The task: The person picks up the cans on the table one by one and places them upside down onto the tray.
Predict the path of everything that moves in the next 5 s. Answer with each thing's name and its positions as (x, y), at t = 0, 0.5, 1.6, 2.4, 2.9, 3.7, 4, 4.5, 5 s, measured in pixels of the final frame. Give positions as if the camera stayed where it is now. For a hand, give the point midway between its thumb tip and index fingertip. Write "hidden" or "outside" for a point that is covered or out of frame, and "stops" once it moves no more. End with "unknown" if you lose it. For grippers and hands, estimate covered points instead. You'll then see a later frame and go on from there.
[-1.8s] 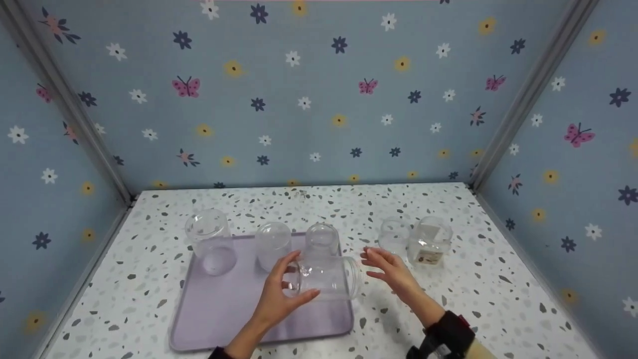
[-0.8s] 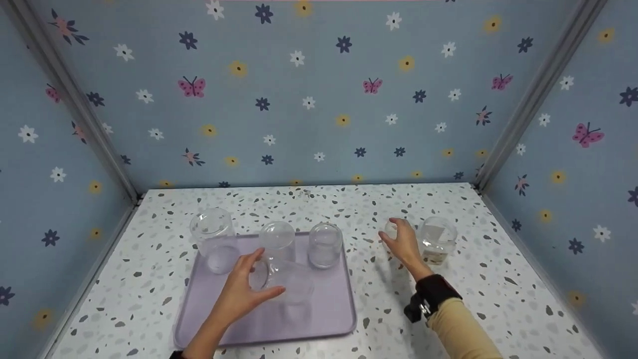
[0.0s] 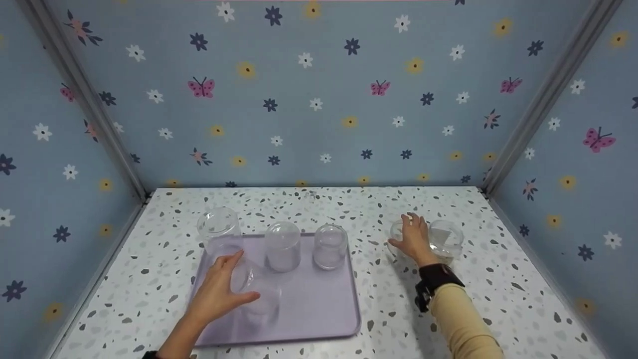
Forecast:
tall clear round jar: (253, 289) (236, 293) (212, 296) stops
short clear round jar: (404, 239) (404, 239) (402, 239) (399, 239) (393, 234) (383, 230) (378, 234) (363, 248) (352, 262)
left hand: (244, 266) (231, 269) (213, 273) (214, 275) (216, 277) (234, 254) (247, 252) (269, 250) (291, 251)
right hand: (388, 222) (388, 227) (388, 233) (384, 232) (380, 226) (374, 222) (371, 224) (360, 238) (350, 250)

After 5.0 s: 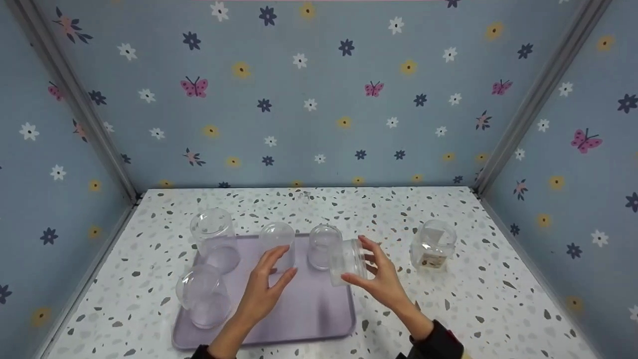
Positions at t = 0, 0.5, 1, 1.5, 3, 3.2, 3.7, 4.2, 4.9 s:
short clear round jar: (348, 262) (340, 275) (336, 282) (333, 282) (297, 286) (292, 287) (286, 292) (279, 296) (274, 298)
left hand: (286, 252) (300, 257) (312, 264) (316, 267) (295, 270) (293, 272) (288, 277) (285, 281) (280, 286)
right hand: (345, 250) (337, 263) (333, 269) (333, 270) (372, 239) (380, 233) (396, 219) (413, 214) (424, 216)

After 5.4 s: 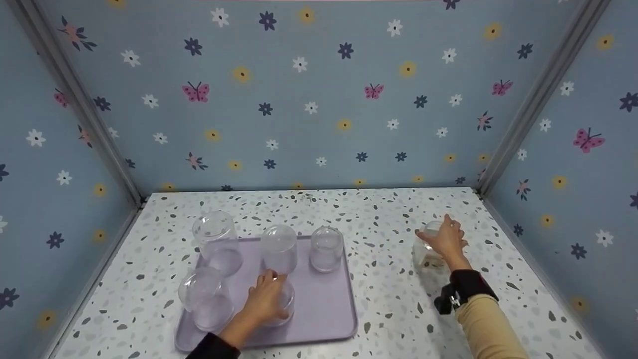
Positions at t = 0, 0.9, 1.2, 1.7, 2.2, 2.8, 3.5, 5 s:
clear square jar with label: (434, 247) (432, 248) (430, 248) (421, 246) (407, 244) (388, 246) (369, 256) (344, 278)
left hand: (279, 291) (278, 291) (277, 291) (282, 280) (283, 268) (287, 253) (295, 250) (317, 270)
right hand: (425, 219) (428, 224) (428, 223) (423, 221) (412, 219) (398, 224) (382, 237) (365, 258)

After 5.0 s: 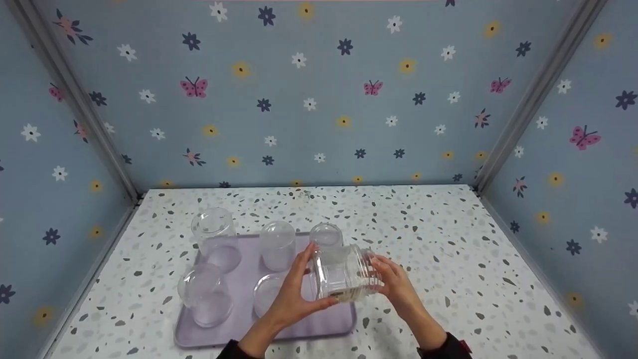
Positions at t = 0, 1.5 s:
clear square jar with label: (344, 273) (329, 281)

